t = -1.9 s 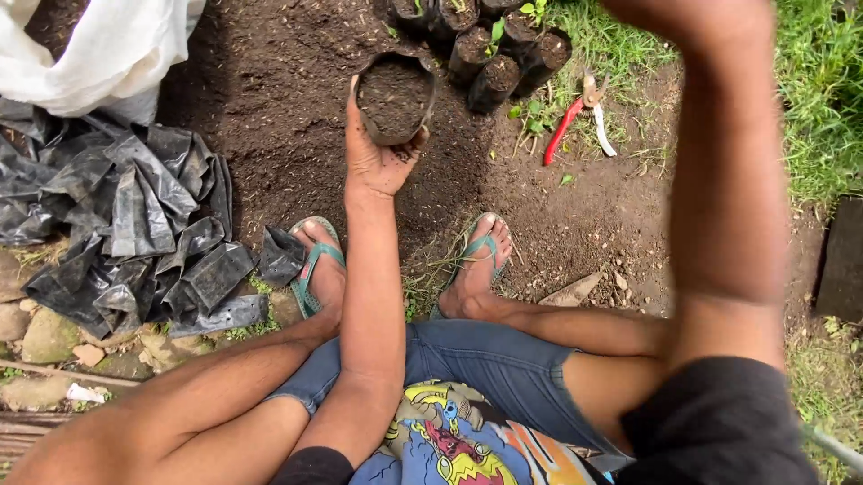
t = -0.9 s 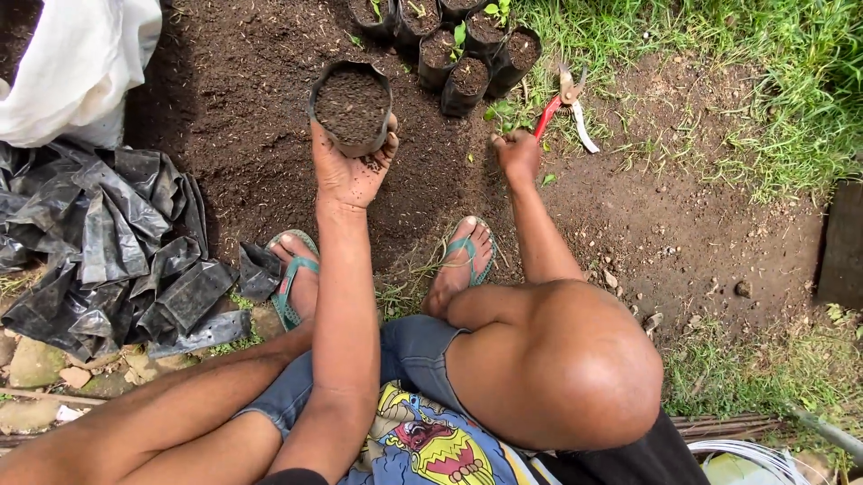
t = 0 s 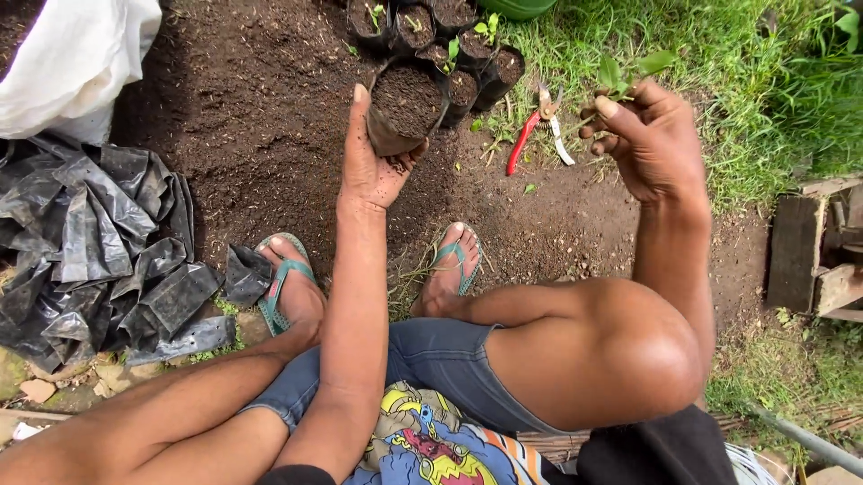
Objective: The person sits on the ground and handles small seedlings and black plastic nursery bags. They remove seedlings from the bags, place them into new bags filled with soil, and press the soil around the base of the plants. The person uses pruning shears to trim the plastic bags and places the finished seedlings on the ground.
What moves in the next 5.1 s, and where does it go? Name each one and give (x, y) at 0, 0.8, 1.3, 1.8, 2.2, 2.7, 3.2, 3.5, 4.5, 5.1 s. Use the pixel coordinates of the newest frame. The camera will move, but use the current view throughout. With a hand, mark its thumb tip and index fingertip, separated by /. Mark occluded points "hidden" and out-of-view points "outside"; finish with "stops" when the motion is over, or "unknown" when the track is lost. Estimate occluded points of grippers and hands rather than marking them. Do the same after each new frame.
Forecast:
soil-filled black nursery bag: (406, 105) (448, 112) (445, 116) (441, 119) (441, 113) (439, 111) (434, 95) (434, 100) (434, 179) (466, 204)
leafy plant cutting: (618, 89) (534, 51) (480, 77) (449, 88) (444, 84) (444, 87) (433, 54) (440, 54) (547, 7) (490, 58)
left hand: (362, 96)/(382, 86) (390, 96)/(429, 86) (391, 96)/(433, 78) (390, 100)/(427, 83) (388, 95)/(428, 83) (387, 95)/(425, 81) (370, 96)/(410, 81) (376, 96)/(403, 65) (427, 99)/(479, 111) (458, 121)/(502, 138)
right hand: (599, 105)/(601, 87) (499, 67)/(512, 46) (455, 96)/(461, 63) (437, 110)/(433, 80) (454, 89)/(462, 61) (451, 89)/(460, 76) (461, 85)/(485, 52) (453, 77)/(479, 37) outside (510, 32)/(498, 6)

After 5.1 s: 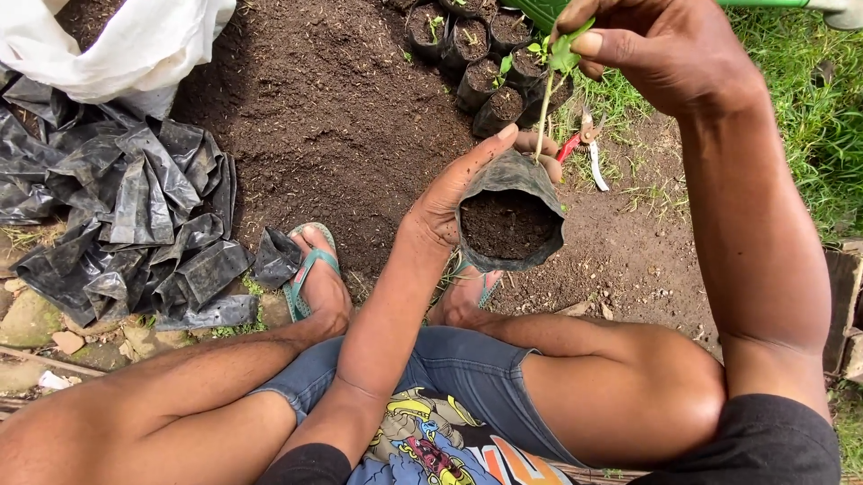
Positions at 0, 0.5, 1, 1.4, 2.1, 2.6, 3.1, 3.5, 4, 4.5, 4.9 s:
soil-filled black nursery bag: (511, 212) (532, 214) (539, 199) (536, 197) (534, 191) (500, 184) (513, 183) (531, 181) (549, 190) stops
leafy plant cutting: (554, 73) (553, 70) (532, 57) (528, 56) (525, 55) (490, 42) (505, 45) (520, 29) (535, 19) (534, 23) (539, 26)
red and white pruning shears: (584, 145) (584, 145) (584, 145) (584, 145) (584, 145) (590, 147) (590, 150) (662, 118) (564, 100) (532, 93) (535, 98)
left hand: (514, 130)/(555, 151) (521, 143)/(545, 157) (514, 131)/(529, 140) (507, 130)/(523, 140) (506, 125)/(521, 135) (479, 116)/(490, 127) (490, 119)/(498, 129) (503, 111)/(516, 118) (510, 116)/(532, 120) stops
right hand: (580, 49)/(569, 24) (576, 34)/(584, 5) (575, 81)/(591, 18) (568, 44)/(572, 56) (578, 91)/(567, 78) (561, 156)/(575, 163) (560, 160)/(565, 164) (608, 170)/(631, 154) (557, 144)/(580, 141) (562, 132)/(589, 136) (567, 131)/(597, 140)

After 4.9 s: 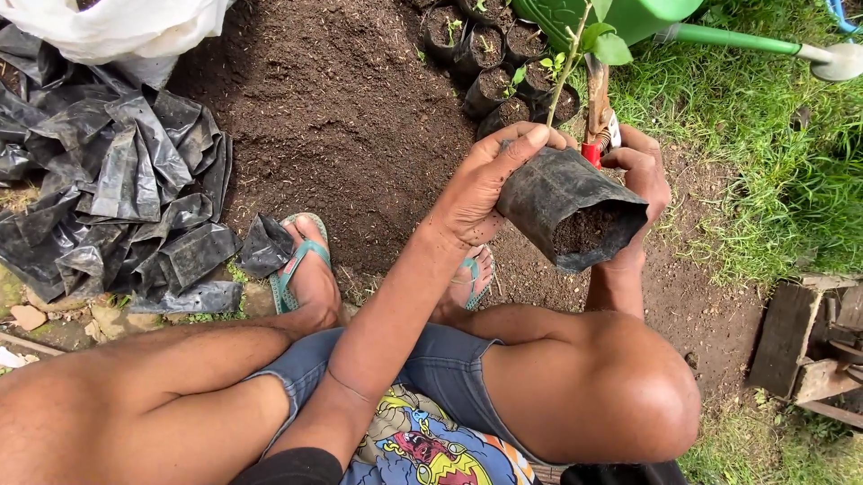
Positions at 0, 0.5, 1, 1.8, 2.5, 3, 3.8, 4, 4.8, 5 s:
soil-filled black nursery bag: (570, 207) (570, 209) (553, 205) (525, 178) (484, 181) (479, 175) (466, 169) (470, 174) (458, 171) (456, 169)
leafy plant cutting: (576, 48) (575, 52) (560, 55) (521, 45) (491, 29) (484, 24) (455, 18) (458, 24) (441, 25) (438, 24)
red and white pruning shears: (597, 124) (598, 125) (624, 146) (518, 257) (555, 225) stops
small black nursery bag with stem: (558, 105) (558, 105) (558, 105) (558, 105) (567, 97) (565, 104) (558, 135) (554, 133) (542, 144) (543, 142)
left hand: (544, 132)/(560, 141) (547, 134)/(562, 143) (531, 128)/(547, 140) (504, 119)/(521, 123) (478, 111)/(488, 124) (478, 104)/(483, 123) (456, 99)/(465, 119) (458, 106)/(469, 126) (442, 100)/(454, 117) (437, 97)/(449, 114)
right hand: (582, 152)/(610, 164) (579, 152)/(614, 167) (596, 165)/(613, 175) (568, 207)/(571, 205) (545, 94)/(569, 109) (540, 101)/(596, 89) (523, 137)/(575, 123) (534, 128)/(579, 113) (559, 155)/(558, 147) (563, 148)/(559, 142)

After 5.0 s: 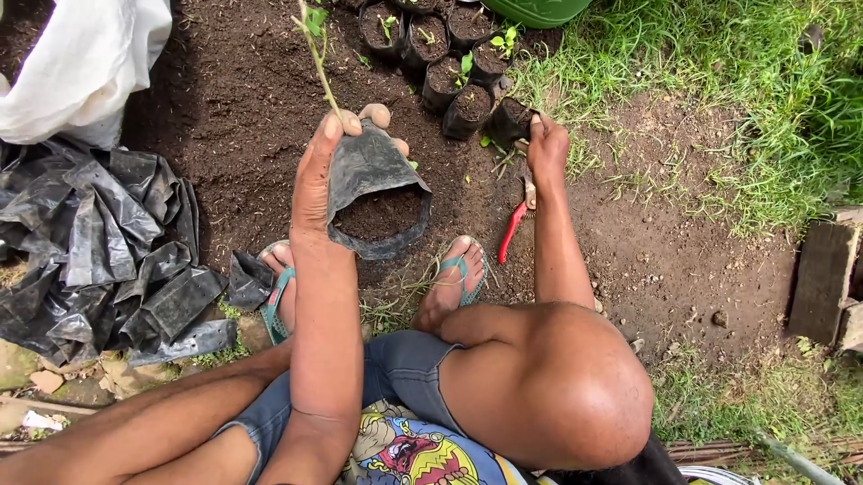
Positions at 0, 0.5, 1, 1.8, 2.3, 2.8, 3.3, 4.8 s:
soil-filled black nursery bag: (378, 191) (377, 189) (378, 190) (377, 185) (386, 186) (426, 178) (425, 175) (414, 138)
leafy plant cutting: (316, 43) (317, 49) (320, 60) (321, 64) (331, 60) (389, 52) (421, 39) (421, 126)
small black nursery bag with stem: (510, 123) (511, 96) (514, 109) (516, 88) (506, 92) stops
left hand: (337, 121)/(356, 135) (338, 122)/(360, 134) (338, 128)/(355, 135) (333, 124)/(353, 132) (347, 126)/(366, 129) (397, 129)/(410, 128) (389, 123)/(408, 125) (362, 118)/(398, 94)
right hand: (534, 124)/(530, 117) (532, 102)/(537, 94) (541, 111)/(538, 98) (543, 87)/(544, 83) (596, 79)/(597, 61) (387, 64)/(381, 85) (400, 48)/(409, 47) (417, 141)/(410, 114)

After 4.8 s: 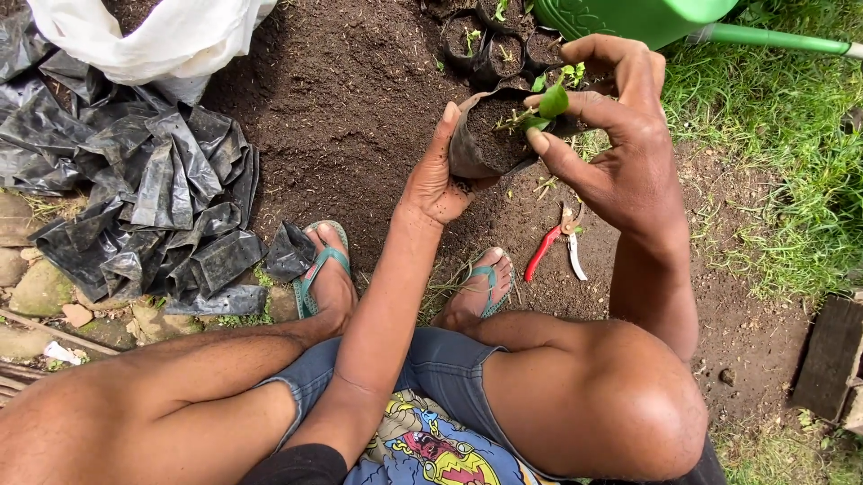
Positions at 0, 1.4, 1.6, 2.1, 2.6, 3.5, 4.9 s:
soil-filled black nursery bag: (494, 135) (486, 135) (489, 133) (403, 105) (388, 105) (438, 105) (457, 119)
leafy plant cutting: (537, 113) (518, 112) (514, 108) (414, 78) (394, 78) (455, 63) (486, 71)
left hand: (453, 106)/(485, 93) (446, 108)/(478, 90) (448, 107)/(481, 91) (343, 90)/(387, 62) (337, 104)/(371, 87) (386, 99)/(415, 73) (413, 109)/(443, 78)
right hand: (530, 125)/(529, 100) (497, 96)/(524, 98) (495, 95)/(518, 87) (442, 155)/(448, 142) (397, 208)/(408, 193) (450, 99)/(457, 81) (497, 157)/(456, 107)

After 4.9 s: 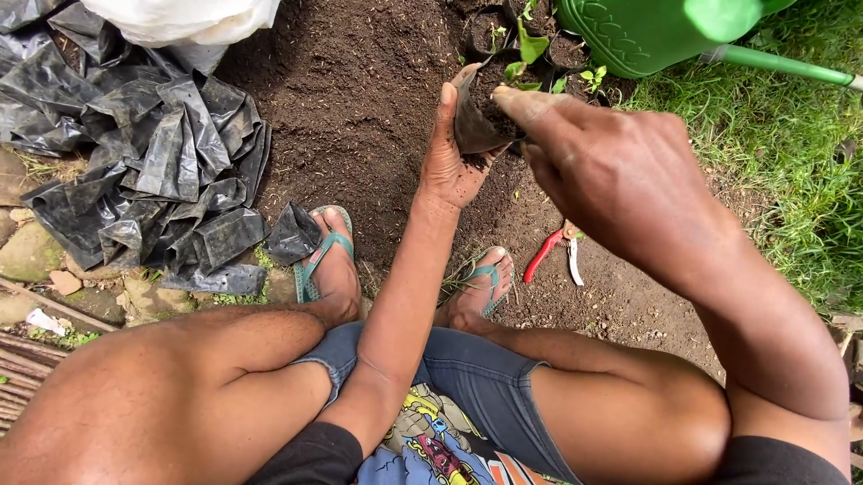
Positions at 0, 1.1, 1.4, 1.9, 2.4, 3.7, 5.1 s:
soil-filled black nursery bag: (488, 108) (499, 106) (507, 119) (500, 119) (517, 110) (434, 107) (487, 132)
leafy plant cutting: (523, 61) (547, 54) (573, 72) (543, 92) (563, 93) (466, 106) (517, 144)
left hand: (448, 92)/(477, 66) (461, 90)/(489, 66) (470, 104)/(507, 65) (459, 96)/(496, 68) (470, 133)/(501, 68) (381, 93)/(420, 85) (447, 108)/(473, 105)
right hand: (544, 142)/(507, 88) (564, 179)/(542, 77) (568, 164)/(546, 86) (563, 105)/(544, 98) (574, 103)/(549, 95) (426, 172)/(440, 187) (534, 133)/(529, 127)

